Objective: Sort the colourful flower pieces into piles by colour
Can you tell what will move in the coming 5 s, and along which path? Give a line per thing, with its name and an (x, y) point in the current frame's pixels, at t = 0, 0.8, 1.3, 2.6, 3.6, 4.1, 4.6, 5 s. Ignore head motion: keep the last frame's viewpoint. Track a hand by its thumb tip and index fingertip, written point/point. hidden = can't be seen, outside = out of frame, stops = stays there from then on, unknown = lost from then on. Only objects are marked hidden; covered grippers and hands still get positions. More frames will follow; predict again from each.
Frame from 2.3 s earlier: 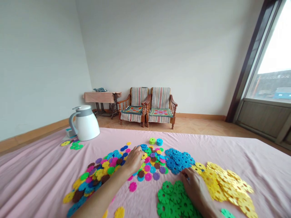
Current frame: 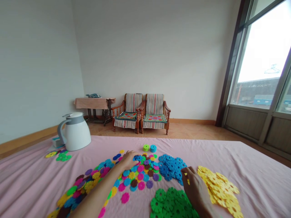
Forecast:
blue flower piece: hidden hidden hidden hidden (132, 179) (131, 171) (136, 164) (155, 192)
right hand: (184, 173)/(180, 176) (183, 173)/(180, 176) (172, 178)/(167, 175) (177, 174)/(175, 173) (176, 172)/(177, 172) (174, 176)/(174, 176) (169, 180)/(167, 180) (161, 193)/(160, 196)

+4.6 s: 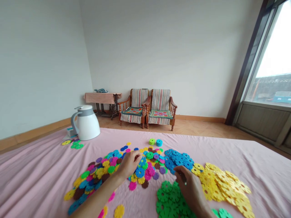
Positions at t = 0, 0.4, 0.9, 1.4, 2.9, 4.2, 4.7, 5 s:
blue flower piece: (142, 156) (161, 183) (185, 169) hidden hidden hidden hidden hidden
blue flower piece: (140, 173) (140, 172) (141, 171) (140, 164) hidden hidden hidden hidden
pile of yellow flower pieces: (225, 186) (225, 186) (225, 186) (225, 186) (227, 186) (225, 185) (226, 184) (233, 185)
left hand: (142, 157)/(141, 162) (162, 175)/(160, 182) (144, 179)/(144, 170) (143, 165)/(140, 171) (156, 178)/(159, 183) stops
right hand: (175, 173)/(173, 173) (167, 185)/(166, 187) (186, 165)/(185, 165) (177, 172)/(175, 173) (195, 169)/(191, 167) (197, 170)/(195, 169) (199, 183)/(194, 177) (206, 181)/(200, 173)

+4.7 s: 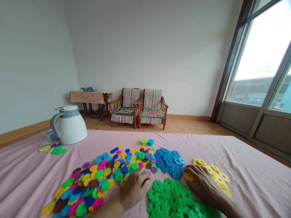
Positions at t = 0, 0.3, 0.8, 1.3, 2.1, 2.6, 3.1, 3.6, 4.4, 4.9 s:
green flower piece: hidden hidden hidden hidden (138, 154) (157, 170) hidden hidden hidden hidden
left hand: (148, 181)/(151, 184) (147, 181)/(151, 185) (147, 181)/(152, 184) (139, 158)/(143, 153) (140, 157)/(140, 153) (157, 176)/(158, 168) (162, 186)/(165, 184) (179, 217)/(182, 216) (128, 168)/(132, 165) (129, 171)/(134, 164)
right hand: (188, 179)/(183, 174) (194, 176)/(189, 169) (176, 175)/(173, 167) (158, 184)/(156, 184) (159, 184)/(157, 185) (179, 164)/(176, 165) (183, 164)/(180, 168) (181, 166)/(179, 170) stops

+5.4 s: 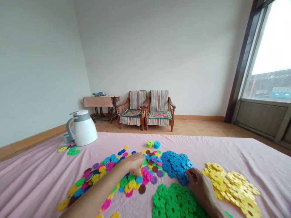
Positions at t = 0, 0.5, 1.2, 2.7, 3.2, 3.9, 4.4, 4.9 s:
left hand: (138, 176)/(143, 168) (138, 172)/(143, 165) (138, 166)/(143, 166) (148, 147)/(147, 141) (151, 145)/(150, 141) (150, 146)/(150, 141) (149, 162)/(150, 160) (147, 156)/(145, 160)

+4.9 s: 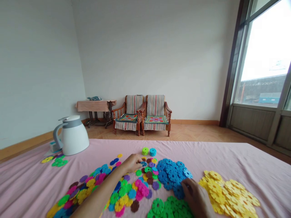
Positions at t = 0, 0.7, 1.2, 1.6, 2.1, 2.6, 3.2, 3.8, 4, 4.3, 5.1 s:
green flower piece: hidden hidden (150, 171) (157, 183) hidden hidden hidden hidden hidden hidden hidden
heap of mixed-colour flower pieces: (106, 187) (106, 187) (106, 187) (106, 187) (95, 199) (95, 201) (96, 200) (98, 200) (98, 200) (98, 200) (98, 195)
left hand: (141, 166)/(140, 170) (150, 166)/(154, 165) (146, 169)/(148, 172) (152, 179)/(155, 182) (149, 197)/(153, 182) (144, 201)/(147, 184) (115, 189)/(121, 188) (112, 202)/(121, 197) (113, 194)/(120, 195) (129, 177)/(132, 176) (149, 174)/(150, 168)

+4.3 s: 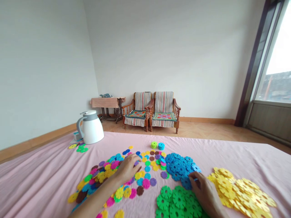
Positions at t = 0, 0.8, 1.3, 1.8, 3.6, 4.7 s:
pile of green flower pieces: (179, 203) (179, 203) (179, 203) (179, 203) (179, 203) outside
left hand: (140, 165)/(143, 164) (157, 165)/(159, 160) (165, 167)/(166, 163) (150, 169)/(154, 168) (152, 154)/(155, 154) outside/(173, 190)
right hand: (191, 178)/(189, 180) (191, 177)/(188, 180) (190, 177)/(189, 180) (191, 177)/(189, 180) (190, 177)/(189, 180) (179, 193)/(173, 192)

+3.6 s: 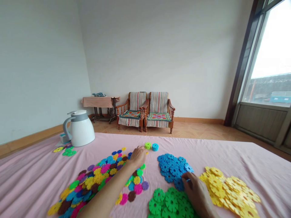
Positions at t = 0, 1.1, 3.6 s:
pile of green flower pieces: (170, 205) outside hidden
left hand: (146, 155)/(148, 156) outside/(166, 193) unknown
right hand: (183, 178)/(181, 181) (172, 196)/(165, 195) unknown

